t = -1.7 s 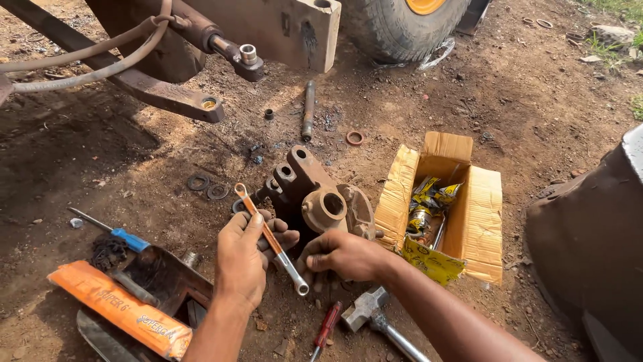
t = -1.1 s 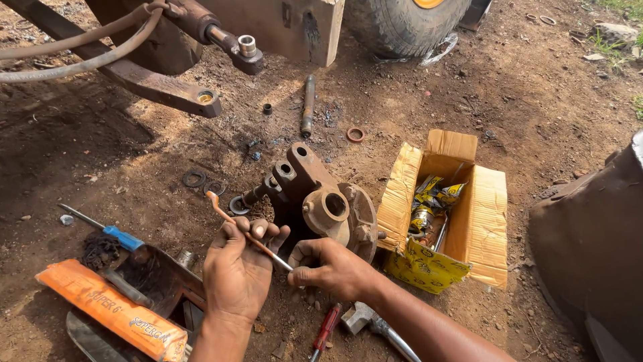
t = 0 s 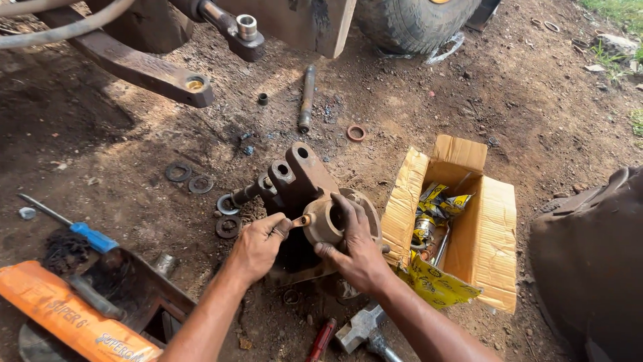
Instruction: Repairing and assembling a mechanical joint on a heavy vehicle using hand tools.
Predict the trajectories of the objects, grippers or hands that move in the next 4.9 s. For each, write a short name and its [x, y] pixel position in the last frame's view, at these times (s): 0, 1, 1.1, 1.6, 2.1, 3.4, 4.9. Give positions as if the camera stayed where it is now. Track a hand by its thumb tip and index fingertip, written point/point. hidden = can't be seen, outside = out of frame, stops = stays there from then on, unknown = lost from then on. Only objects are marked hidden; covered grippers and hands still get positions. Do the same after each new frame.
copper-and-silver ring wrench: [279, 229] [292, 238] [291, 235] [263, 318] [244, 355] hidden outside
large blue-handled screwdriver: [72, 225] [72, 225] [72, 225] [72, 225] [72, 225] [73, 213] [226, 284]
left hand: [286, 216]/[282, 239] [286, 231]/[296, 253] [289, 226]/[295, 255] [266, 266]/[275, 296] outside [120, 227]/[106, 231] [232, 127]/[212, 134]

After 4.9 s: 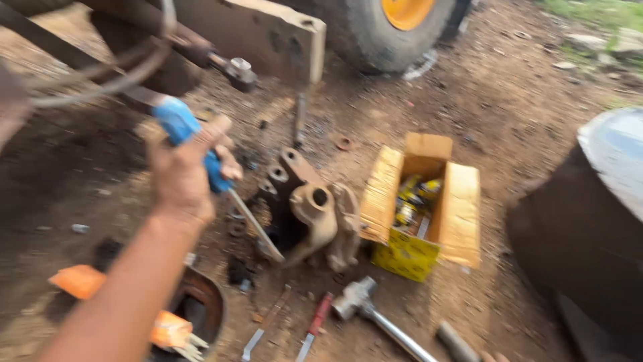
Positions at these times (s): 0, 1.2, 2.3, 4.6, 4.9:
large blue-handled screwdriver: [221, 183] [311, 108] [364, 113] [358, 274] [359, 255]
steel-handled sledgehammer: [370, 313] [372, 313] outside [461, 316] [457, 302]
left hand: [225, 121]/[215, 127] [341, 113]/[325, 133] [381, 125]/[367, 140] [374, 275]/[366, 267] [376, 252]/[359, 253]

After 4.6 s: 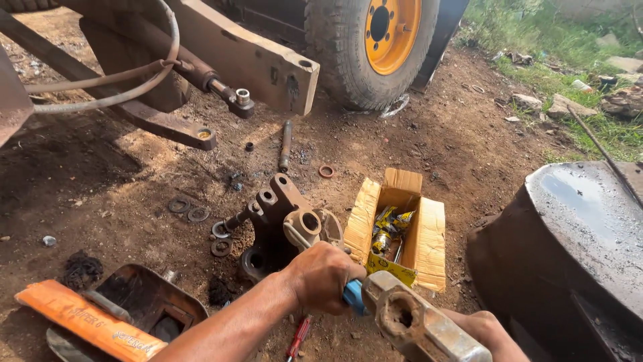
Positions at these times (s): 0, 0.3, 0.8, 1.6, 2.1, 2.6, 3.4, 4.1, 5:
large blue-handled screwdriver: [351, 292] [350, 277] [315, 172] [308, 160] [325, 166] [338, 176] [333, 182] [328, 176] [335, 194]
steel-handled sledgehammer: [427, 330] [421, 319] [435, 281] [440, 267] [434, 268] [418, 164] [538, 170] [540, 210] [558, 231]
left hand: [356, 296]/[349, 289] [357, 276]/[343, 276] [338, 179]/[326, 187] [331, 162]/[321, 175] [344, 171]/[333, 178] [349, 181]/[339, 189] [345, 181]/[337, 188] [346, 178]/[337, 187] [352, 190]/[343, 197]
right hand: [438, 340]/[442, 311] [439, 337]/[433, 303] [417, 315]/[420, 259] [412, 296]/[420, 275] [407, 296]/[414, 271] [396, 228]/[409, 225] [410, 214]/[421, 198] [484, 255]/[499, 252] [471, 253]/[490, 253]

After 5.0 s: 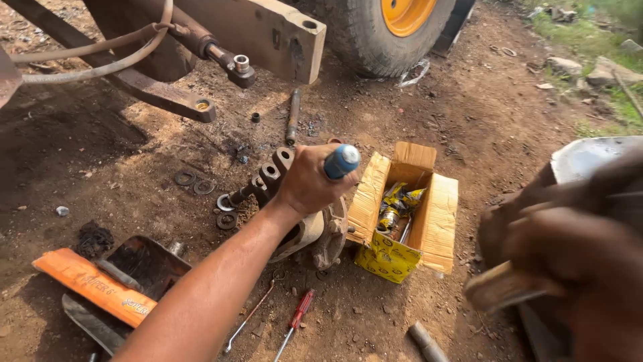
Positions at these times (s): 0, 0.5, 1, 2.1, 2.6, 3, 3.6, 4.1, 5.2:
large blue-handled screwdriver: [337, 167] [303, 139] [314, 147] [352, 170] [254, 136] [296, 126] [306, 127] [327, 130] [300, 117]
steel-handled sledgehammer: [593, 216] [512, 192] [490, 205] [564, 228] [405, 218] [408, 223] [408, 215] [514, 203] [394, 219]
left hand: [355, 163]/[346, 170] [322, 139]/[319, 152] [335, 147]/[325, 162] [366, 170]/[353, 180] [277, 130]/[275, 139] [320, 132]/[311, 143] [329, 133]/[318, 146] [342, 138]/[330, 148] [322, 125]/[311, 138]
right hand: [483, 237]/[506, 238] [454, 254]/[472, 256] [441, 265]/[462, 267] [453, 232]/[458, 230] [398, 275]/[408, 264] [394, 270]/[408, 264] [395, 265]/[404, 263] [406, 195]/[420, 191] [387, 266]/[397, 264]

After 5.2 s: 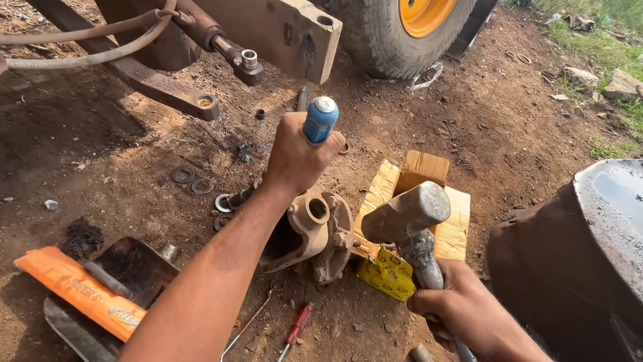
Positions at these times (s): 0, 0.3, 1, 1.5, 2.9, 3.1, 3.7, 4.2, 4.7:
large blue-handled screwdriver: [318, 126] [331, 129] [341, 130] [270, 204] [328, 141] [327, 144] [348, 146] [294, 187] [255, 172]
steel-handled sledgehammer: [416, 244] [415, 243] [568, 130] [415, 256] [416, 244] [417, 246] [450, 215] [399, 231] [425, 251]
left hand: [342, 136]/[329, 150] [352, 139]/[339, 152] [360, 138]/[347, 148] [301, 166]/[297, 155] [349, 147]/[338, 158] [348, 152]/[338, 161] [364, 149]/[354, 161] [319, 160]/[310, 164] [286, 158]/[277, 171]
right hand: [407, 299]/[417, 296] [405, 297]/[416, 295] [471, 231]/[487, 222] [408, 268]/[414, 270] [402, 294]/[411, 289] [402, 295]/[411, 289] [443, 271]/[451, 258] [405, 284]/[406, 270] [405, 302]/[420, 301]

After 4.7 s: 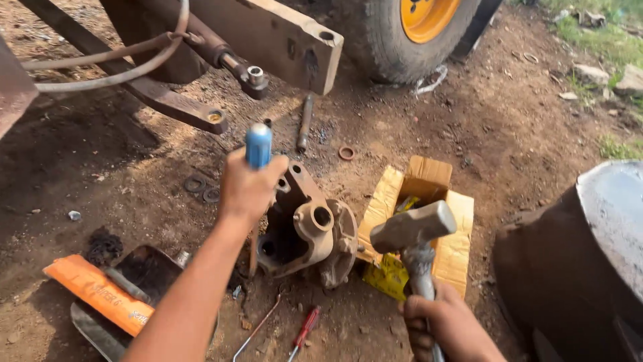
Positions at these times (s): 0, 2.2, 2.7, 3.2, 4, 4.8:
copper-and-silver ring wrench: [257, 328] [266, 230] [281, 243] [272, 236] [280, 238] [287, 271]
large blue-handled screwdriver: [256, 186] [235, 327] stops
steel-handled sledgehammer: [418, 256] hidden hidden [352, 330] [291, 216] [353, 239]
left hand: [285, 171]/[277, 184] [270, 223]/[268, 234] [278, 236]/[279, 250] [276, 228]/[274, 243] [279, 231]/[280, 248] [284, 238]/[292, 254]

